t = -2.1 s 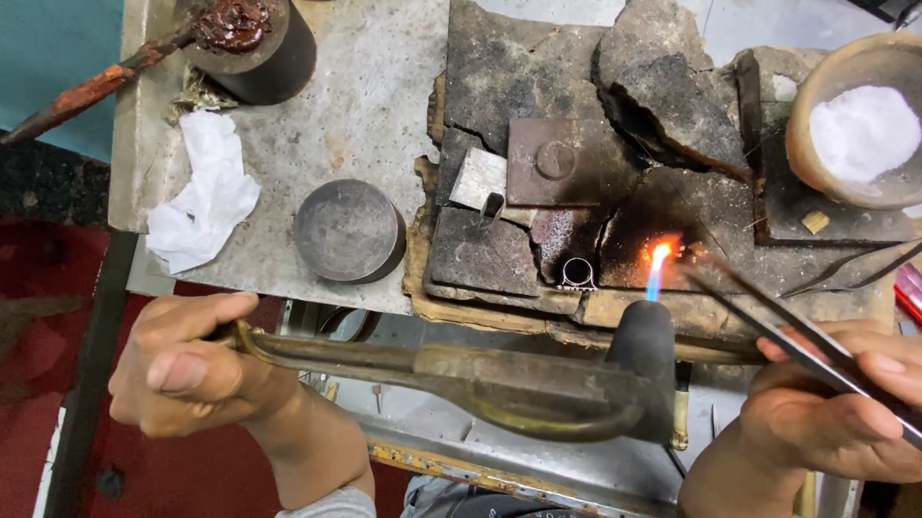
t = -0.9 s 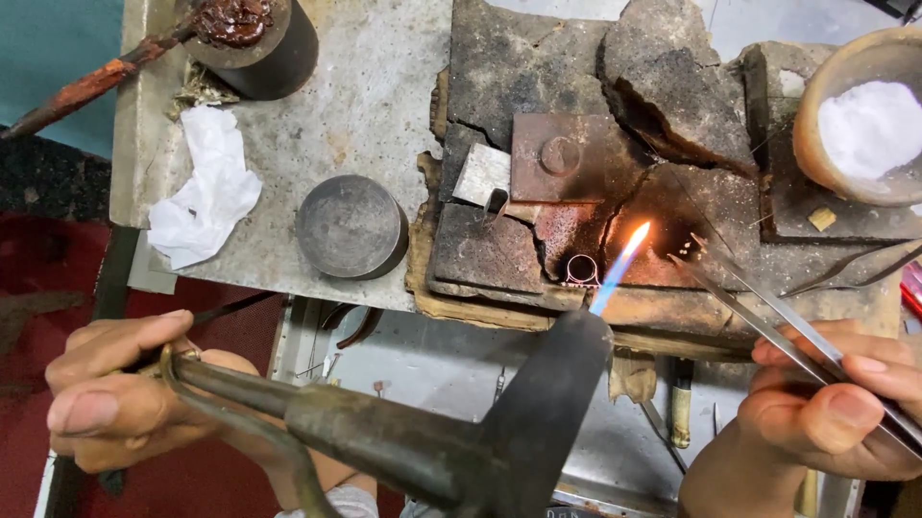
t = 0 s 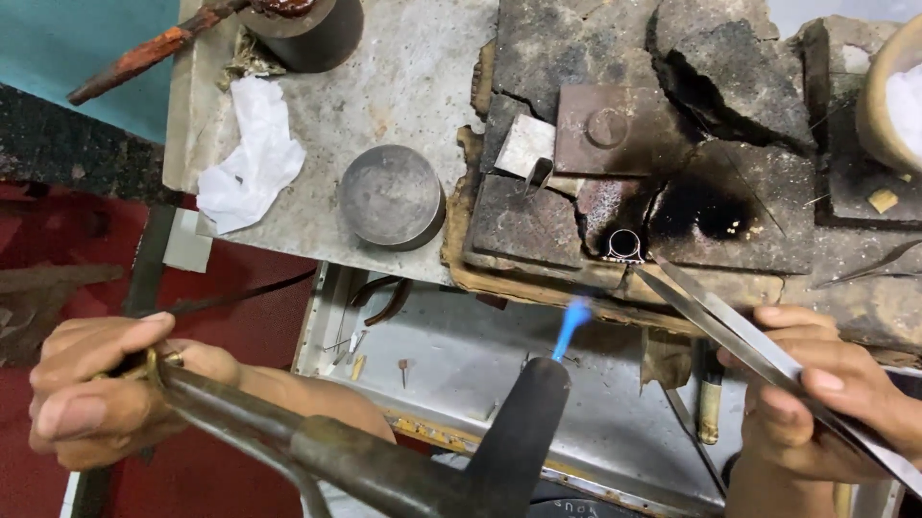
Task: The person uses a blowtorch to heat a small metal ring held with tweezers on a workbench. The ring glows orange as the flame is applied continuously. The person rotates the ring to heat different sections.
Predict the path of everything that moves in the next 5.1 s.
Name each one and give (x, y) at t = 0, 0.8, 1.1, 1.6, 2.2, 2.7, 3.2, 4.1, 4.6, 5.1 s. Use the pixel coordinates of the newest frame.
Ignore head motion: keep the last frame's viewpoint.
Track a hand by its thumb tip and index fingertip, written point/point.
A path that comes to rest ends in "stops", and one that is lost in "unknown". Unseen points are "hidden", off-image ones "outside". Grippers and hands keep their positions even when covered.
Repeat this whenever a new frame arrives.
blowtorch: (360, 465) (400, 444) (427, 426) (417, 424) (422, 420) (429, 417) (437, 414) (438, 413) (441, 410) (451, 403)
long steel tweezers: (781, 374) (761, 370) stops
left hand: (57, 411)/(141, 337) (79, 405)/(161, 315) (109, 399)/(185, 316) (113, 397)/(188, 319) (121, 397)/(182, 327) (103, 399)/(180, 315) (107, 392)/(180, 327) (99, 392)/(180, 316) (102, 392)/(189, 324) (112, 390)/(192, 312)
right hand: (785, 394)/(812, 382) (751, 385)/(781, 381) (750, 388)/(779, 380) (745, 384)/(759, 388) (744, 384)/(751, 391) (747, 386)/(763, 387) stops

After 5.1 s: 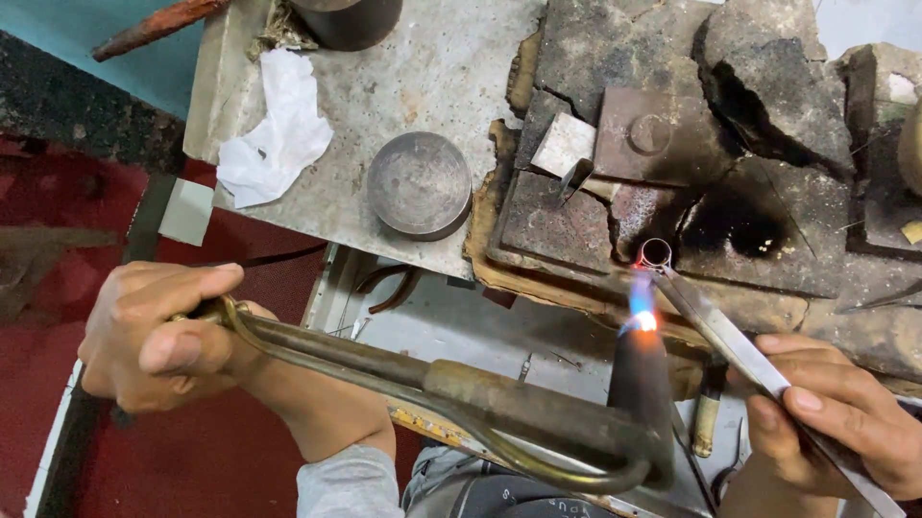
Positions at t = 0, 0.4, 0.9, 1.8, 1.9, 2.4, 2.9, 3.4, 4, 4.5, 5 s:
blowtorch: (478, 391) (483, 388) (482, 388) (490, 385) (492, 384) (495, 373) (500, 378) (501, 380) (504, 379) (506, 377) (512, 374)
left hand: (146, 350)/(219, 278) (146, 344)/(221, 276) (146, 344)/(220, 278) (143, 337)/(222, 279) (137, 331)/(221, 290) (145, 324)/(226, 272) stops
right hand: (764, 396)/(784, 401) (763, 396)/(788, 401) (766, 396)/(789, 402) (765, 398)/(798, 399) (765, 397)/(795, 398) (765, 396)/(784, 405) (769, 402)/(800, 399) stops

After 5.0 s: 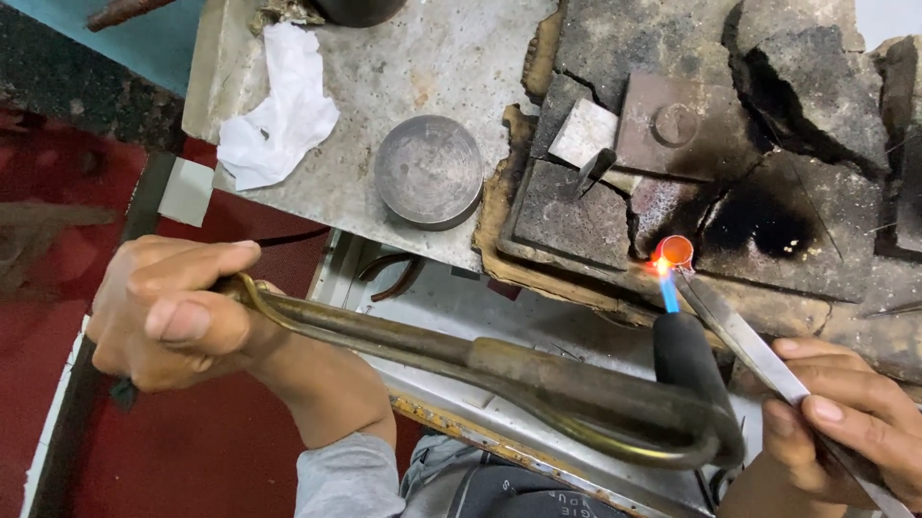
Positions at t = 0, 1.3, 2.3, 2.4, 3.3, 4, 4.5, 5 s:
blowtorch: (523, 371) (526, 369) (516, 369) (501, 387) (470, 425) (106, 234) (230, 155) (317, 137)
long steel tweezers: (795, 391) (800, 390) (805, 406) (802, 404) (797, 400) (890, 370) outside (886, 310)
left hand: (143, 309)/(233, 257) (146, 308)/(235, 257) (157, 307)/(238, 258) (145, 322)/(228, 265) (119, 340)/(210, 262) (46, 291)/(61, 272) (69, 248)/(171, 250) (84, 244)/(206, 218)
right hand: (781, 407)/(820, 407) (791, 409)/(832, 406) (832, 446)/(834, 400) (829, 448)/(812, 404) (817, 430)/(799, 406) (910, 448)/(837, 394) outside/(906, 422) outside/(882, 369)

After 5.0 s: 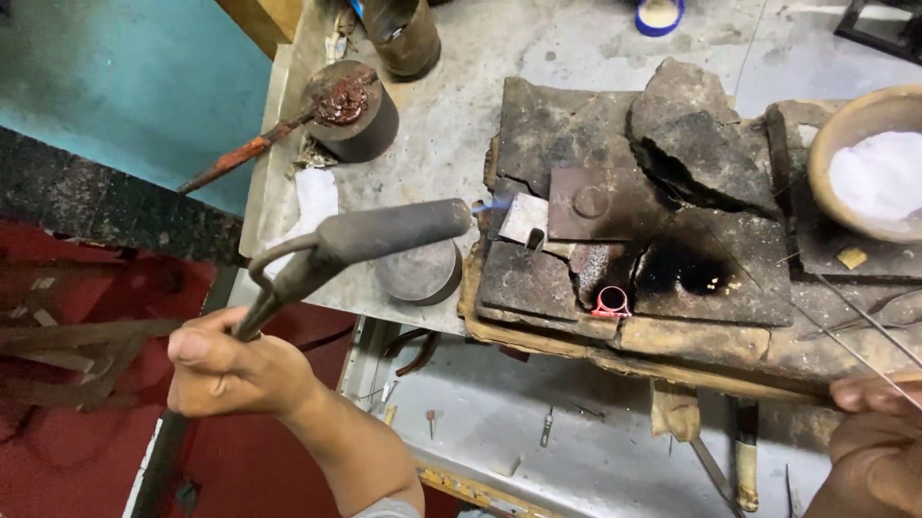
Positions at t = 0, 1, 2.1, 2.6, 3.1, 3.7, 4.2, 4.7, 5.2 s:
blowtorch: (324, 252) (335, 391) (430, 368) (472, 374) (324, 402) (396, 377) (441, 390) (457, 395) (480, 387)
long steel tweezers: (867, 334) outside (867, 376) (873, 381) (914, 426) (915, 402) (872, 384) (885, 392) (882, 392)
left hand: (172, 345)/(250, 318) (211, 357)/(265, 313) (235, 345)/(299, 309) (261, 340)/(323, 319) (236, 369)/(256, 341) (229, 354)/(293, 316) (249, 346)/(309, 316) (258, 350)/(304, 329) (268, 340)/(319, 321)
right hand: outside/(884, 394) outside (889, 396)/(911, 386) (910, 406)/outside (901, 423)/(910, 392) (919, 414)/outside (894, 407)/outside (914, 416)/outside (911, 417)/outside

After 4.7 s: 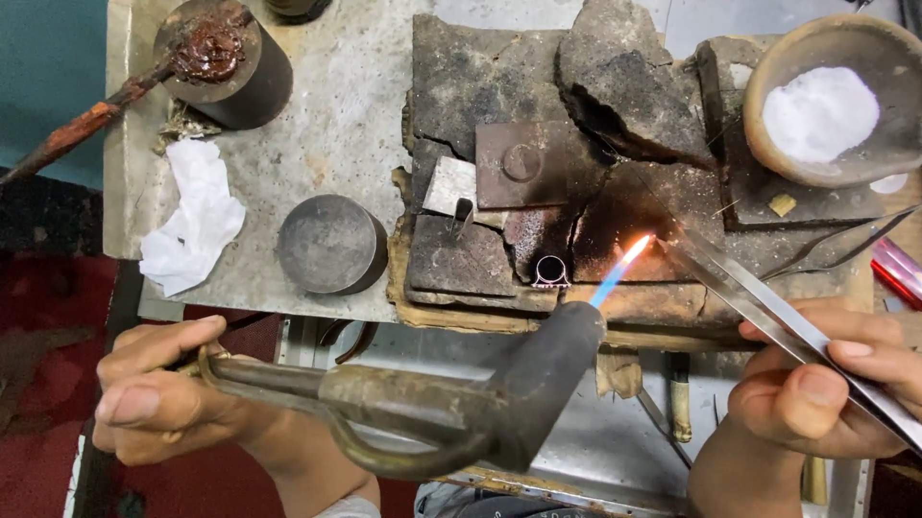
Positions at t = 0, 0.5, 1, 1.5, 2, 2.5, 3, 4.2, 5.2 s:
blowtorch: (389, 400) (413, 389) (412, 379) (418, 377) (416, 394) (423, 402) (425, 407) (317, 504) (352, 499)
long steel tweezers: (807, 345) (804, 346) (801, 342) (802, 344) (807, 346) (809, 346) (814, 349) (718, 374) (709, 367)
left hand: (112, 397)/(189, 352) (123, 384)/(207, 339) (121, 383)/(211, 328) (121, 383)/(209, 335) (121, 393)/(211, 335) (122, 398)/(207, 337) (117, 397)/(209, 333) outside/(87, 403) outside/(90, 412)
right hand: (834, 368)/(850, 357) (831, 369)/(847, 354) (818, 361)/(842, 351) (824, 368)/(845, 352) (835, 374)/(849, 355) (837, 374)/(847, 349) (848, 376)/(852, 349) (746, 396)/(765, 369) (727, 386)/(754, 358)

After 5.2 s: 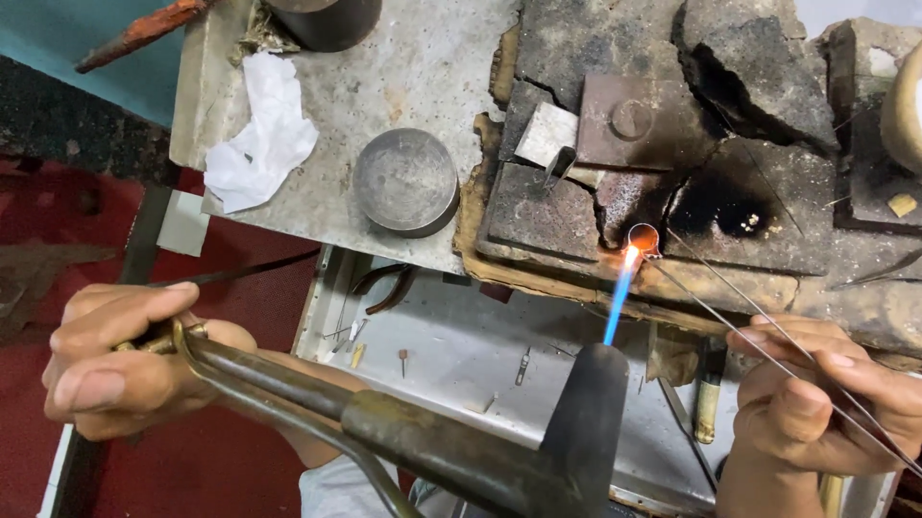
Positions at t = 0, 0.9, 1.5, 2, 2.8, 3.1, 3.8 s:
blowtorch: (411, 436) (420, 419) (423, 417) (427, 416) (434, 417) (444, 409) (446, 410)
left hand: (68, 388)/(165, 307) (71, 379)/(178, 294) (74, 382)/(177, 292) (72, 381)/(179, 291) (78, 380)/(176, 292) (79, 376)/(182, 293) (81, 375)/(183, 295)
right hand: (812, 384)/(842, 360) (790, 393)/(828, 379) (783, 393)/(814, 383) (785, 390)/(824, 384) (783, 387)/(819, 384) (783, 387)/(816, 384) (773, 391)/(804, 382)

